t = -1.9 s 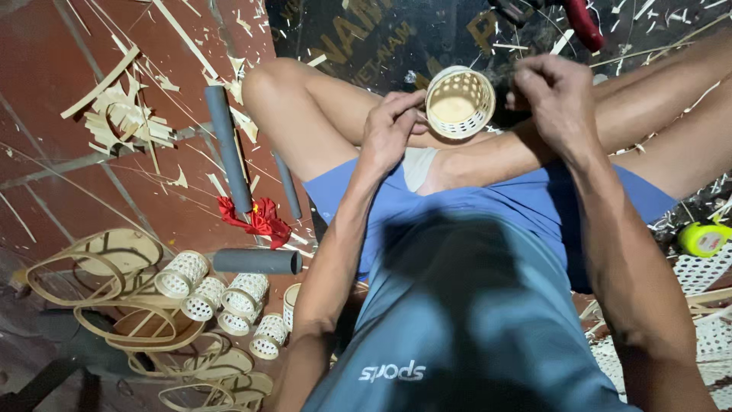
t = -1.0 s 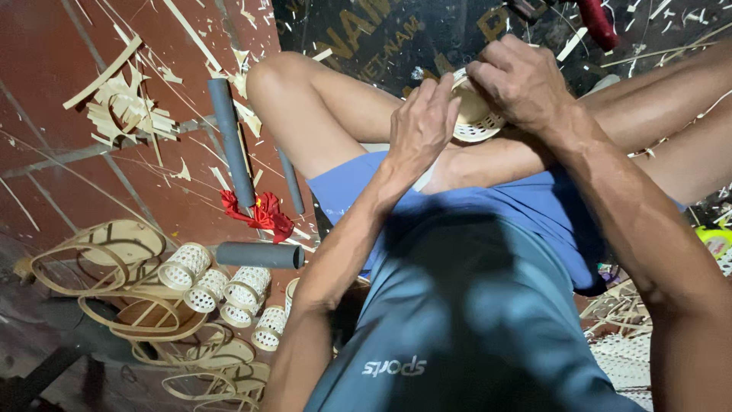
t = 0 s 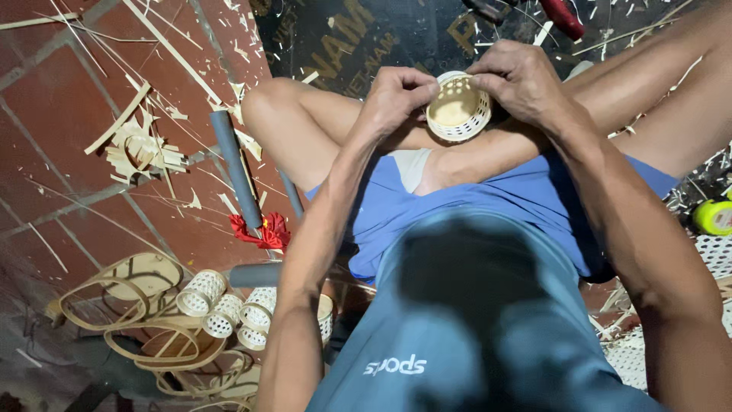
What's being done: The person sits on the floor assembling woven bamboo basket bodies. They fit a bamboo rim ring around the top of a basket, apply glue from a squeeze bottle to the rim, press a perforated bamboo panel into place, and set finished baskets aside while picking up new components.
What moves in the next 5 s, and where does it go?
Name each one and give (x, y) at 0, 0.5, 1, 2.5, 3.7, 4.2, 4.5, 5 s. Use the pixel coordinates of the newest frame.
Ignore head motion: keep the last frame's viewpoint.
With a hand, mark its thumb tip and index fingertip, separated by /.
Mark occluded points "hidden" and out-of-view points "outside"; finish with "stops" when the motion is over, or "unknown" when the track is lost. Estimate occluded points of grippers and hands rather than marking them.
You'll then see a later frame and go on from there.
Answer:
small woven bamboo basket with rims: (459, 108) (459, 95) (459, 93) (481, 126) (472, 92) (552, 94) (534, 121) (529, 154)
glue squeeze bottle with red cap: hidden hidden hidden hidden outside outside outside (683, 121)
left hand: (437, 88)/(440, 88) (428, 104)/(429, 87) (432, 110)/(428, 85) (480, 138)/(484, 102) (471, 111)/(468, 71) (541, 174)/(518, 40) (517, 182)/(509, 56) (506, 199)/(507, 92)
right hand: (474, 81)/(471, 69) (487, 99)/(492, 88) (485, 96)/(496, 96) (511, 95)/(515, 84) outside unknown

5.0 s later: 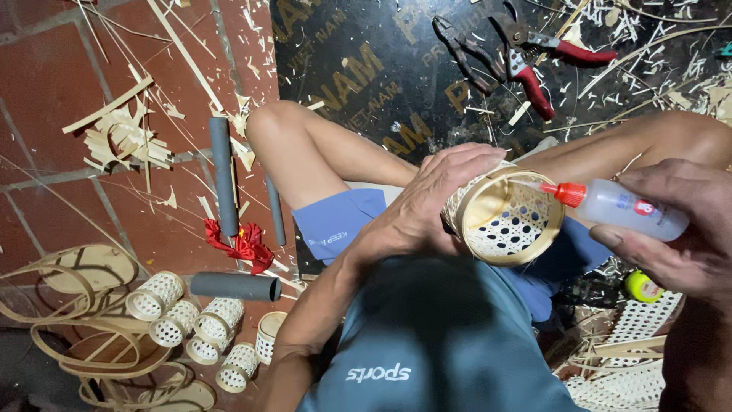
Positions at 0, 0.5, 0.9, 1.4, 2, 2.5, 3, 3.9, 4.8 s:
small woven bamboo basket with rims: (503, 214) (505, 216) (499, 215) (496, 213) (468, 189) (472, 192) (479, 181) (494, 194) (499, 207)
glue squeeze bottle with red cap: (623, 208) (617, 215) (627, 217) (626, 214) (632, 239) (623, 239) (606, 276) (600, 266) (578, 255)
left hand: (478, 248)/(493, 161) (475, 251)/(497, 166) (465, 258)/(488, 166) (478, 237)/(482, 164) (475, 219)/(437, 143) (476, 224)/(439, 151) (480, 210)/(449, 132) (484, 239)/(465, 148) (485, 246)/(476, 160)
right hand: (598, 228)/(618, 180) (598, 236)/(608, 189) (597, 234)/(611, 189) (603, 238)/(613, 200) (604, 249)/(635, 208) (597, 248)/(627, 212) (588, 283)/(602, 248) (581, 264)/(605, 229) (557, 256)/(587, 229)

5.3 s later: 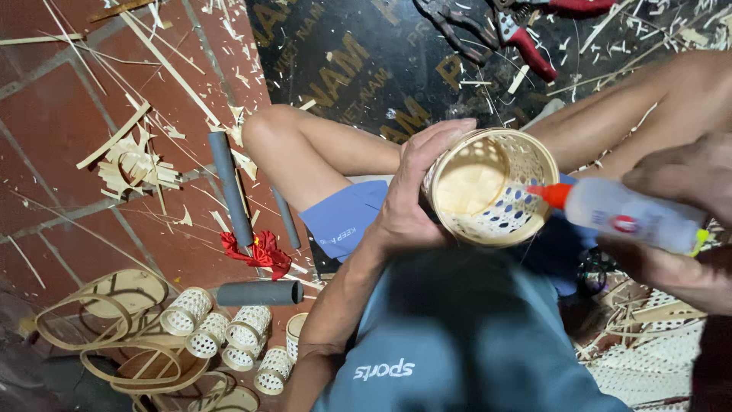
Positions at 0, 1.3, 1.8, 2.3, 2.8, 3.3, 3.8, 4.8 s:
small woven bamboo basket with rims: (489, 187) (493, 195) (496, 200) (489, 200) (466, 211) (466, 175) (442, 125) (394, 124)
glue squeeze bottle with red cap: (626, 214) (514, 214) (509, 236) (501, 231) (514, 218) (525, 207) (547, 180) (523, 145)
left hand: (491, 223)/(458, 132) (486, 224)/(466, 157) (489, 219)/(464, 164) (494, 226)/(457, 154) (490, 230)/(457, 151) (465, 220)/(436, 144) (373, 143)/(453, 118) (341, 162)/(397, 96)
right hand: (611, 228)/(619, 171) (530, 241)/(515, 219) (524, 262)/(520, 240) (509, 247)/(515, 225) (481, 225)/(482, 205) (547, 219)/(533, 188) (562, 208)/(555, 154) (513, 166)/(542, 126)

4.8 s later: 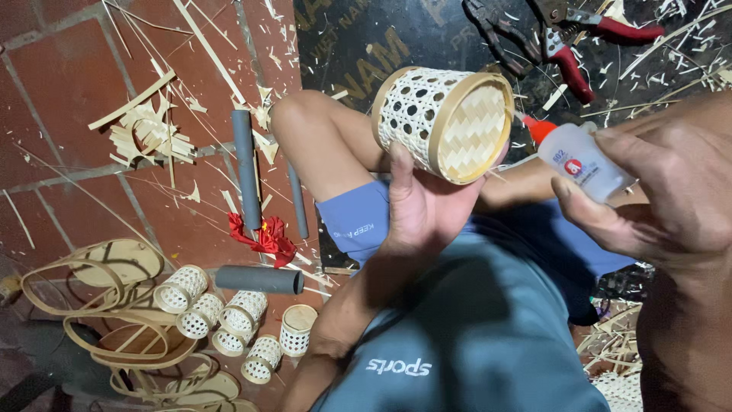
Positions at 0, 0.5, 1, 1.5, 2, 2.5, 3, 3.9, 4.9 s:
small woven bamboo basket with rims: (444, 124) (456, 128) (460, 132) (476, 138) (480, 137) (190, 278) hidden hidden hidden
glue squeeze bottle with red cap: (578, 160) (598, 166) (601, 169) (573, 178) (554, 165) (637, 63) outside outside hidden
left hand: (389, 154)/(446, 96) (387, 148)/(460, 107) (391, 149)/(465, 115) (406, 145)/(489, 122) (413, 141)/(496, 127) (223, 263)/(219, 257) (215, 247)/(184, 257) (378, 120)/(362, 96) unknown
right hand: (563, 180)/(603, 144) (573, 190)/(602, 151) (578, 188)/(592, 156) (562, 190)/(610, 151) (548, 182)/(594, 151) (658, 78)/(635, 80) outside outside (611, 381)/outside

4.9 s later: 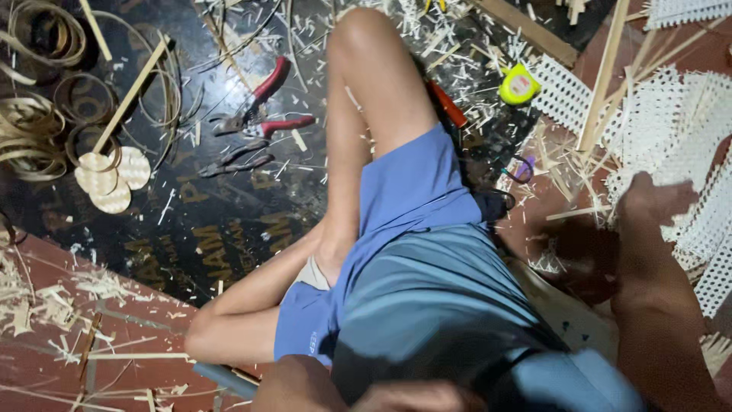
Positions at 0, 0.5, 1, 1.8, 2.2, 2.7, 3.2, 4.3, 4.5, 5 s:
white perforated woven panel: hidden hidden (697, 155) (220, 237) (251, 206) (215, 224) (218, 255) (240, 260) (235, 257) (235, 229)
large black scissors: hidden hidden hidden (511, 157) (510, 165) (510, 177) (320, 183) (317, 163) (438, 73) (475, 74)
right hand: (642, 174)/(700, 181) (628, 180)/(654, 192) (693, 142)/(698, 129) (577, 144)/(577, 146) (521, 181)/(528, 172) (494, 178)/(492, 161) (336, 228)/(315, 205) (343, 198)/(329, 186) (434, 135)/(432, 110) (468, 98)/(483, 66)

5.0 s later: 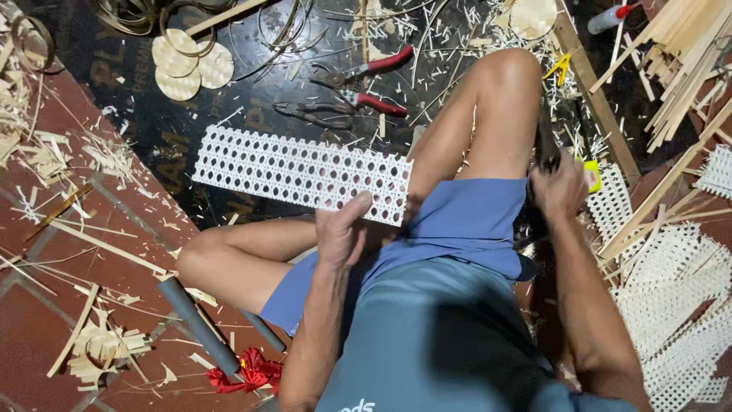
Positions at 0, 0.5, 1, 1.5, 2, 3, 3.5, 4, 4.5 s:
white perforated woven panel: (303, 174) (303, 176) (348, 193) (343, 224) (342, 223) (280, 218) (279, 224) (292, 195) (299, 190)
bamboo rim ring: (188, 29) (188, 29) (188, 29) (188, 29) (188, 29) (188, 29) (175, 30) (270, 91) (297, 134)
left hand: (364, 198)/(352, 167) (361, 190)/(354, 166) (332, 209)/(340, 172) (327, 237)/(322, 207) (371, 271)/(323, 209) (306, 238)/(246, 209) (307, 242)/(244, 215) (323, 216)/(252, 184) (333, 215)/(254, 182)
right hand: (532, 166)/(559, 147) (528, 118)/(551, 99) (406, 245)/(389, 237) (347, 205)/(343, 204) (352, 207)/(344, 201) (248, 88)/(250, 81) (189, 47)/(195, 45) (307, 58)/(298, 68) (351, 127)/(345, 125)

